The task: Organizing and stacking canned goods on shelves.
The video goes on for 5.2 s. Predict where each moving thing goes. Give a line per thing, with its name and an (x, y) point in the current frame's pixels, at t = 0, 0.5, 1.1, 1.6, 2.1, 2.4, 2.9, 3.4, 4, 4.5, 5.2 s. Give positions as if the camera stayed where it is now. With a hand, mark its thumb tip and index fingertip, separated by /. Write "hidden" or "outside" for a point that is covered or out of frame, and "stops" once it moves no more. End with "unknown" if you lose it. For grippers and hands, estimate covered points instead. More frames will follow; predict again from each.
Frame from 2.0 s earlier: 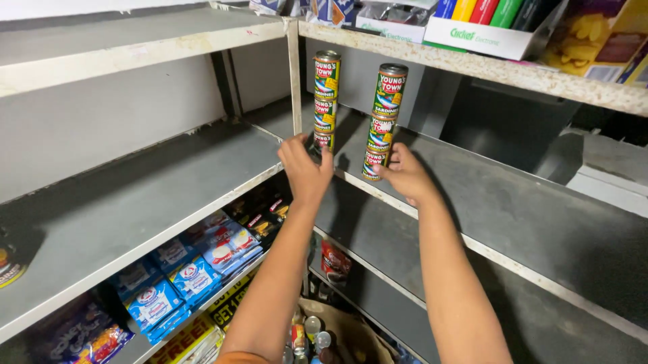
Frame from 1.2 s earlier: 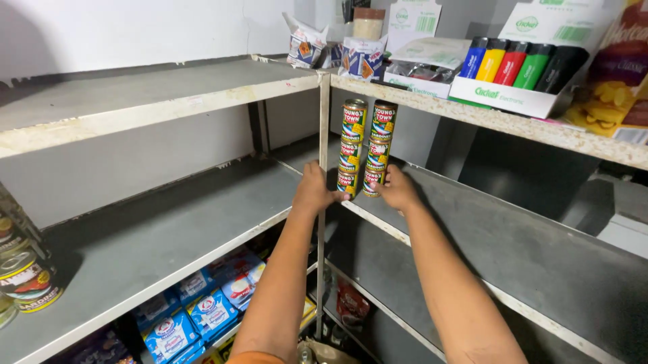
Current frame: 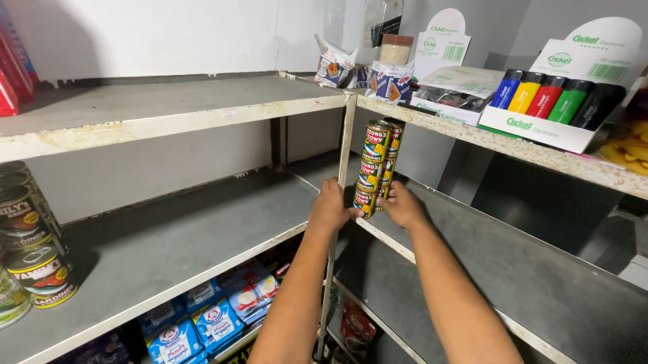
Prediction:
stack of three Young's Town sardine cans: (372, 169) (371, 169) (372, 169) (370, 169) (332, 198) hidden hidden hidden hidden hidden hidden
left hand: (362, 218)/(336, 182) (362, 216)/(337, 182) (364, 215)/(337, 179) (364, 217)/(328, 174) (181, 273)/(156, 258) outside outside outside outside outside outside
right hand: (377, 199)/(382, 186) (377, 199)/(381, 186) (378, 199)/(383, 184) (388, 201)/(403, 183) (258, 233)/(258, 231) (77, 281)/(81, 271) outside outside outside outside outside

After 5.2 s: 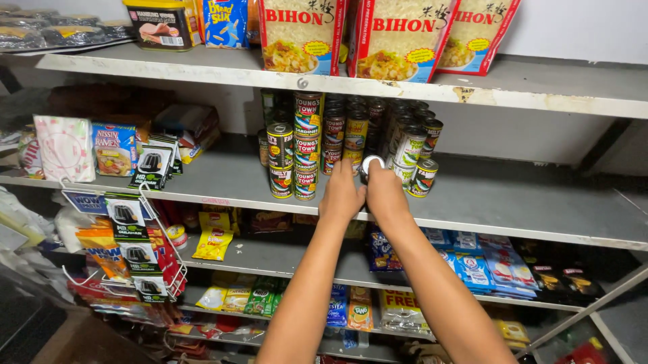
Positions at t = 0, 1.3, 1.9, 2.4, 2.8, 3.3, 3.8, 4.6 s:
green Young's Town sardine can: (371, 170) (370, 188) (370, 194) hidden hidden hidden hidden (342, 173)
left hand: (364, 189)/(352, 163) (362, 184)/(346, 151) (358, 182)/(356, 155) (402, 124)/(403, 112) (395, 83)/(390, 67) (397, 94)/(397, 75) (386, 117)/(397, 93) (349, 185)/(333, 164)
right hand: (372, 182)/(375, 174) (369, 183)/(374, 177) (371, 196)/(371, 184) (356, 167)/(362, 143) (381, 171)/(387, 150) (365, 172)/(385, 149) (372, 176)/(385, 154) (356, 179)/(362, 159)

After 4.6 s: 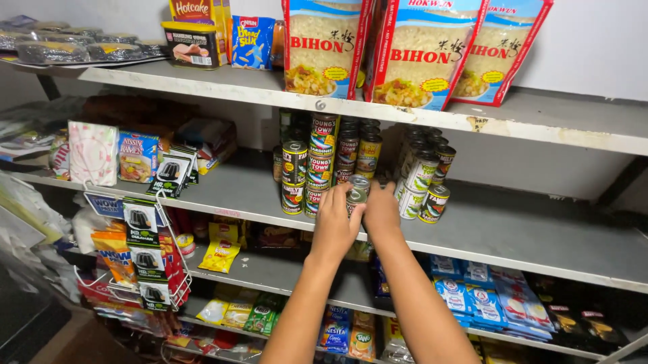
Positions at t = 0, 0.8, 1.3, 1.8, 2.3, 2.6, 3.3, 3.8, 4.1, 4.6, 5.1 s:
green Young's Town sardine can: (356, 194) (355, 205) (357, 204) (357, 199) (361, 205) (365, 209) (370, 179) (390, 182) (388, 188) (393, 180) (392, 179)
green Young's Town sardine can: hidden (385, 176) (388, 173) (388, 175) (384, 211) (387, 212) (385, 211) (382, 219) (381, 225) (384, 214) (384, 212)
left hand: (363, 206)/(348, 185) (362, 215)/(342, 195) (364, 215)/(345, 193) (365, 215)/(345, 192) (366, 214)/(347, 192) (371, 219)/(349, 193) (381, 198)/(357, 167) (396, 195)/(383, 168) (387, 207)/(376, 188) (377, 195)/(379, 187) (384, 202)/(379, 187)
right hand: (369, 201)/(376, 182) (370, 196)/(376, 186) (374, 191)/(375, 185) (377, 193)/(375, 182) (394, 190)/(394, 189) (395, 195)/(395, 205) (385, 214)/(387, 196) (383, 214)/(383, 200) (384, 219)/(387, 207) (386, 219)/(386, 194) (385, 221)/(384, 198)

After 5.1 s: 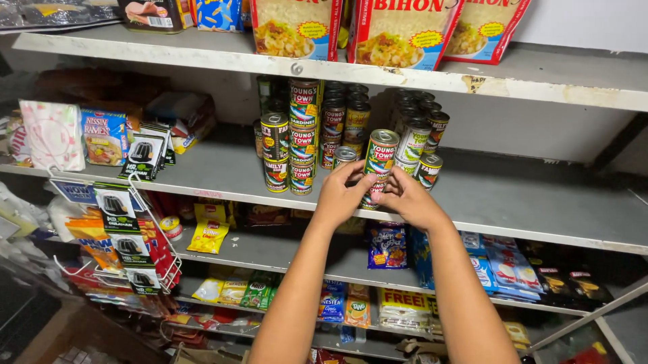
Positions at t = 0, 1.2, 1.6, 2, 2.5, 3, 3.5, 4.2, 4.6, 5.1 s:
green Young's Town sardine can: (381, 154) (384, 157) (384, 157) (384, 157) (384, 157) (385, 159) (391, 165) (397, 166) (412, 174) (475, 198)
silver-topped Young's Town sardine can: (345, 158) (347, 166) (349, 138) (384, 118) (397, 115) (396, 116) (402, 122) (410, 126) (423, 130) (497, 154)
green Young's Town sardine can: (373, 190) (375, 193) (375, 196) (377, 193) (377, 193) (377, 194) (382, 199) (386, 201) (405, 208) (466, 231)
left hand: (373, 179)/(367, 163) (349, 182)/(333, 155) (354, 148)/(331, 121) (384, 124)/(367, 97) (398, 126)/(383, 107) (375, 150)/(380, 140) (369, 161)/(371, 158) (381, 166)/(376, 157) (401, 174)/(396, 163) (467, 203)/(459, 192)
right hand: (374, 199)/(373, 175) (382, 182)/(379, 169) (383, 181)/(378, 169) (382, 180)/(377, 168) (382, 182)/(377, 169) (383, 182)/(379, 166) (419, 158)/(392, 151) (410, 166)/(392, 160) (424, 172)/(411, 168) (489, 206)/(469, 198)

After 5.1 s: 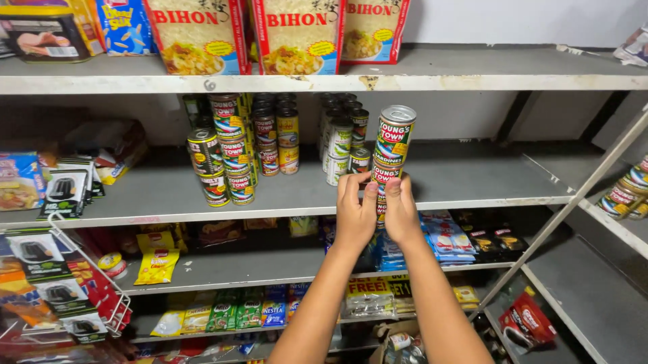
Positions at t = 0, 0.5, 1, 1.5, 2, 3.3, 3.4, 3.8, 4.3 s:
green Young's Town sardine can: (386, 177) (528, 190) outside outside outside outside outside outside outside
silver-topped Young's Town sardine can: (394, 135) (550, 143) outside outside outside outside outside outside outside
green Young's Town sardine can: (382, 207) (523, 221) outside outside outside outside outside outside outside
left hand: (375, 182)/(370, 173) (520, 189)/(513, 182) outside outside outside outside outside outside outside
right hand: (395, 181)/(384, 178) (546, 189)/(527, 185) outside outside outside outside outside outside outside

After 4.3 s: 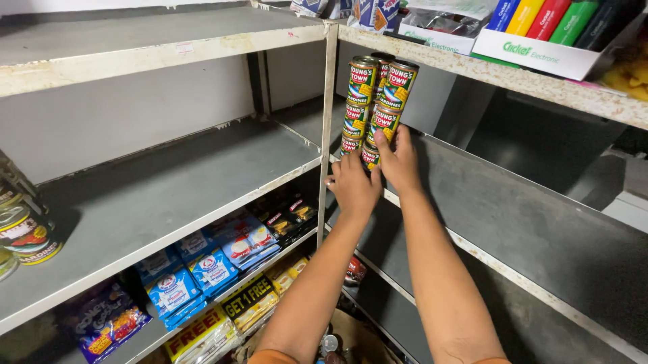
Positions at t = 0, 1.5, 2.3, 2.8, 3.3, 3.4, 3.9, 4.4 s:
green Young's Town sardine can: (384, 123) (375, 136) (369, 157) (369, 151) (368, 156) (369, 152) (365, 155) (362, 153)
silver-topped Young's Town sardine can: (397, 86) (375, 95) (376, 121) (374, 118) (372, 123) (372, 120) (370, 124) (368, 123)
green Young's Town sardine can: (371, 155) (374, 160) (382, 146) (387, 138) stops
left hand: (378, 169)/(358, 151) (365, 119)/(350, 109) (377, 143)/(361, 125) (374, 138)/(358, 124) (373, 140)/(357, 127) (372, 140)/(357, 128) (365, 144)/(354, 133) (348, 151)/(335, 136)
right hand: (378, 132)/(383, 125) (370, 147)/(383, 133) (371, 167)/(382, 151) (367, 162)/(379, 150) (367, 162)/(380, 150) (367, 160)/(382, 149) (364, 162)/(375, 154) (355, 164)/(369, 153)

